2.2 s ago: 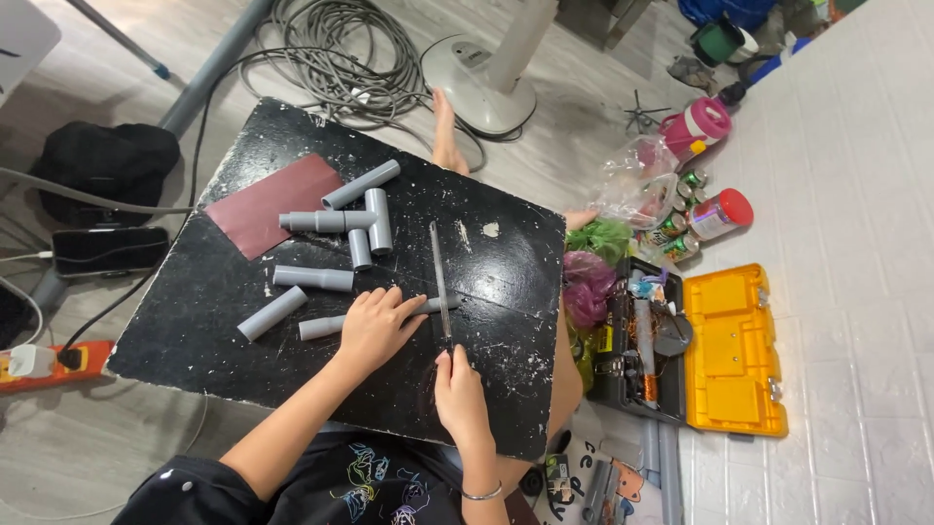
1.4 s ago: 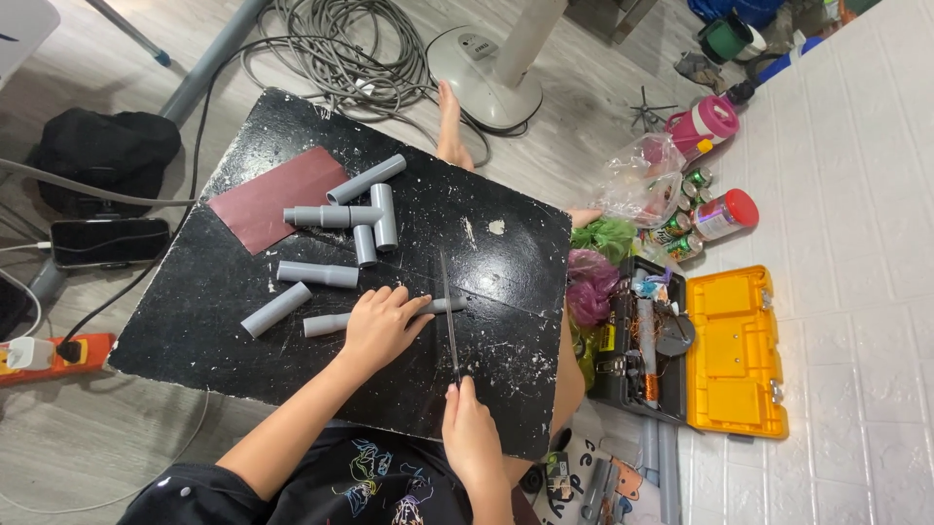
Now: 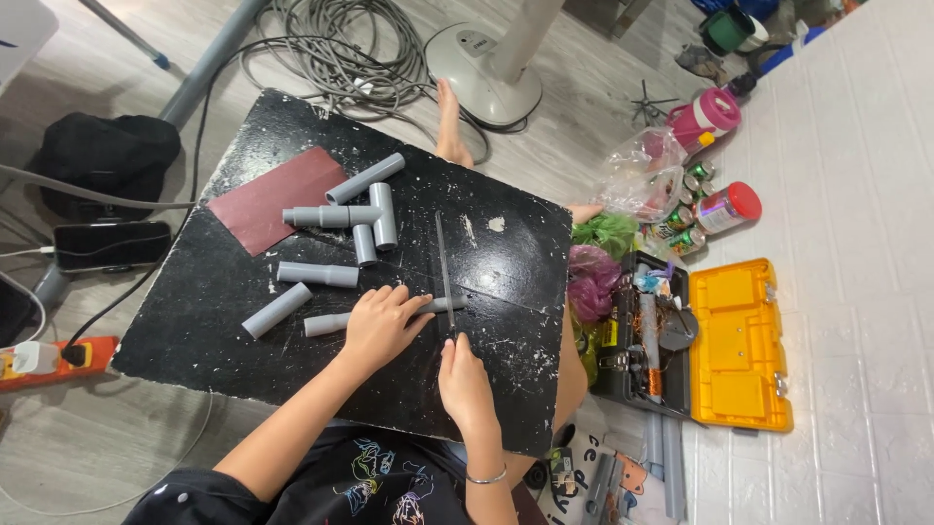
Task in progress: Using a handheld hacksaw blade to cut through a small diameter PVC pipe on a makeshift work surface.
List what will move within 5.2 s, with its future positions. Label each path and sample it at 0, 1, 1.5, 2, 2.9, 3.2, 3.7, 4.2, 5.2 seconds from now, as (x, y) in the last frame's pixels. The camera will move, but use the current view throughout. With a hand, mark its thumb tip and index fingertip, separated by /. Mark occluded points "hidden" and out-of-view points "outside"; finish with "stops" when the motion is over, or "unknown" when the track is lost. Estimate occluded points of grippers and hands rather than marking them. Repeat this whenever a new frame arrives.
left hand: (427, 312)/(424, 294) (472, 519)/(481, 524) (482, 524)/outside outside (483, 515)/outside (475, 521)/outside outside (479, 524)/(505, 521) (429, 316)/(432, 297)
right hand: (450, 346)/(449, 359) (453, 350)/(454, 361) (452, 350)/(451, 361) (452, 350)/(451, 360) (452, 349)/(452, 361) (452, 348)/(451, 362) (452, 348)/(449, 362) (451, 349)/(448, 363) (454, 350)/(465, 346)

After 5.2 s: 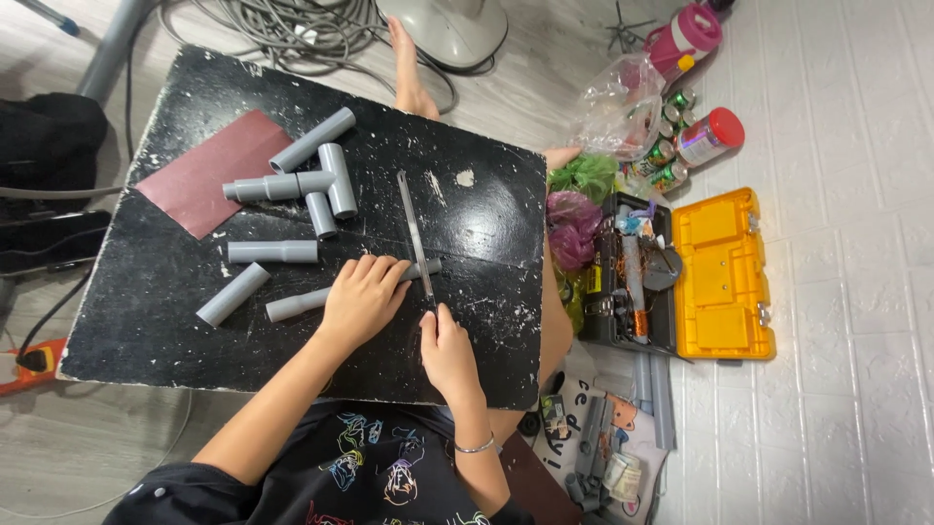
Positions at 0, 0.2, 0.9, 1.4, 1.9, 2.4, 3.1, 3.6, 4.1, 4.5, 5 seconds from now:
hacksaw blade with handle: (417, 249) (417, 252) (418, 289) (421, 285) (424, 283) (417, 251) (421, 276) (414, 239) (426, 293) (428, 300) (424, 278)
right hand: (431, 317)/(443, 312) (427, 317)/(439, 311) (426, 358)/(426, 364) (427, 357)/(429, 363) (429, 355)/(429, 364) (426, 315)/(437, 309) (431, 345)/(433, 354) (424, 302)/(429, 306) (431, 361)/(433, 375) (435, 369)/(435, 389) (430, 341)/(428, 362)

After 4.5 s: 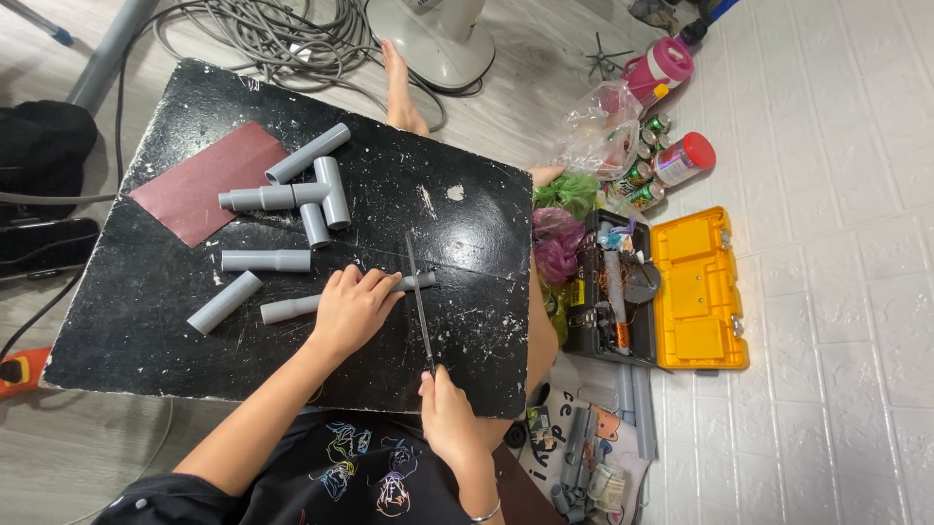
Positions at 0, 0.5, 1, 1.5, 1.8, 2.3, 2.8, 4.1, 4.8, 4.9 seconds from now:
hacksaw blade with handle: (420, 309) (416, 287) (414, 266) (421, 310) (418, 308) (417, 306) (413, 282) (417, 301) (410, 256) (410, 253)
right hand: (427, 378)/(426, 398) (422, 350)/(419, 371) (421, 330)/(425, 332) (425, 380)/(420, 399) (426, 374)/(424, 395) (426, 373)/(423, 392) (420, 345)/(420, 367) (423, 373)/(428, 378) (420, 316)/(426, 314) (419, 312)/(424, 311)

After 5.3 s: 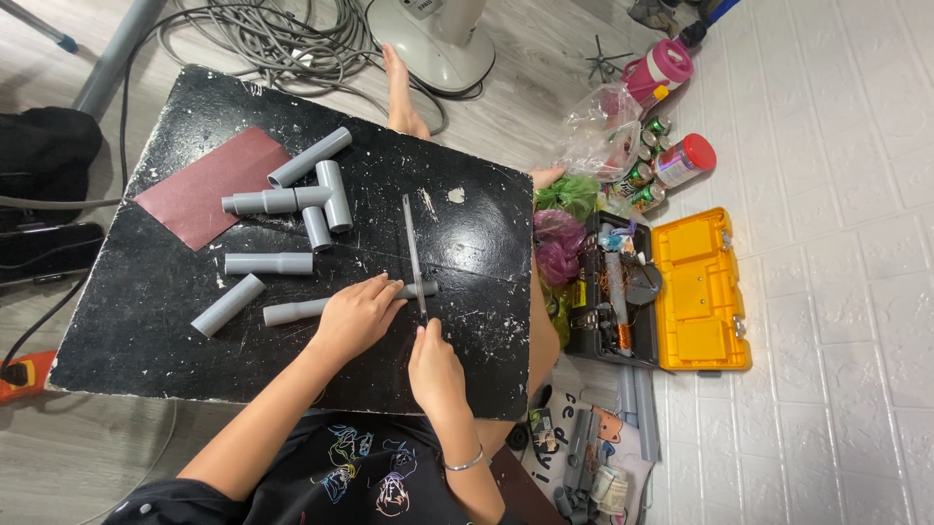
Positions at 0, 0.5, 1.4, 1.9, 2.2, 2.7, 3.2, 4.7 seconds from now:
hacksaw blade with handle: (416, 268) (425, 325) (413, 263) (422, 308) (419, 290) (416, 270) (421, 311) (427, 338)
right hand: (425, 333)/(431, 329) (435, 395)/(438, 404) (422, 323)/(427, 323) (429, 377)/(437, 369) (424, 354)/(429, 359) (425, 332)/(433, 326) (426, 379)/(430, 385) (419, 415)/(435, 410)

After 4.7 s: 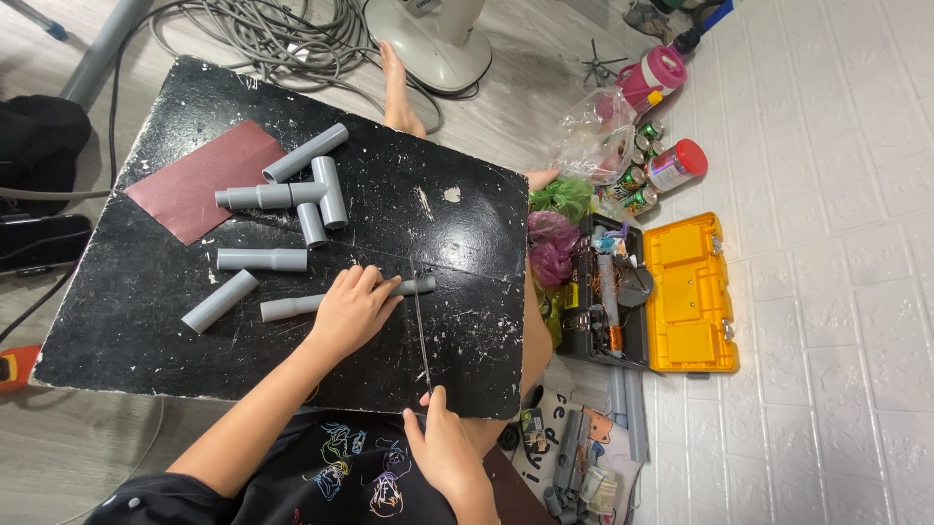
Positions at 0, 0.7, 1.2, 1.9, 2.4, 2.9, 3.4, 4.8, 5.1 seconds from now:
hacksaw blade with handle: (422, 335) (414, 282) (409, 253) (407, 252) (408, 252) (408, 253) (412, 263) (410, 269) (410, 253)
right hand: (413, 413)/(429, 408) (409, 349)/(419, 353) (402, 321)/(410, 322) (403, 317)/(411, 322) (401, 319)/(412, 323) (402, 319)/(412, 323) (400, 325)/(410, 333) (419, 334)/(427, 323) (412, 315)/(424, 306)

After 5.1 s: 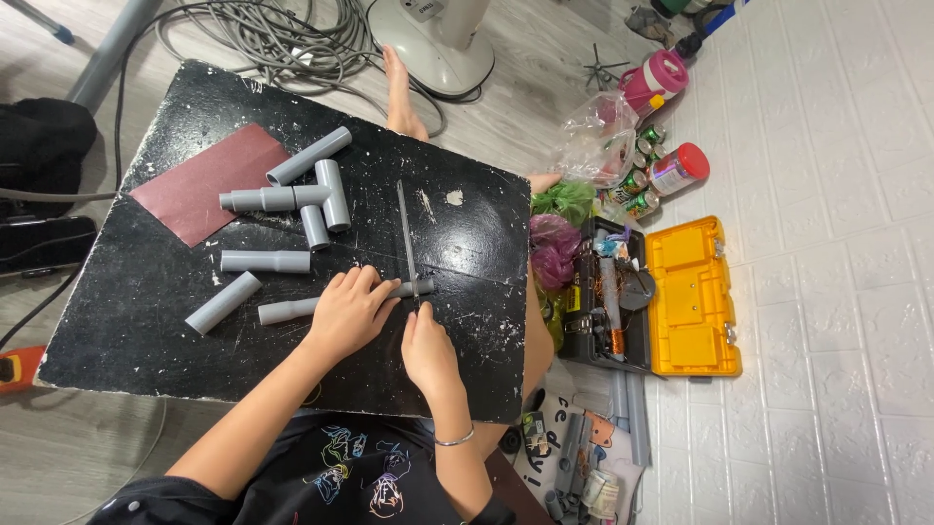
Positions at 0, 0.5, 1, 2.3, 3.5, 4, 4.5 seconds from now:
hacksaw blade with handle: (412, 257) (418, 306) (418, 301) (419, 318) (416, 277) (419, 314) (416, 311)
right hand: (413, 318)/(425, 309) (423, 377)/(426, 381) (424, 371)/(427, 379) (426, 390)/(427, 398) (414, 341)/(427, 334) (413, 385)/(418, 391) (421, 377)/(424, 388)

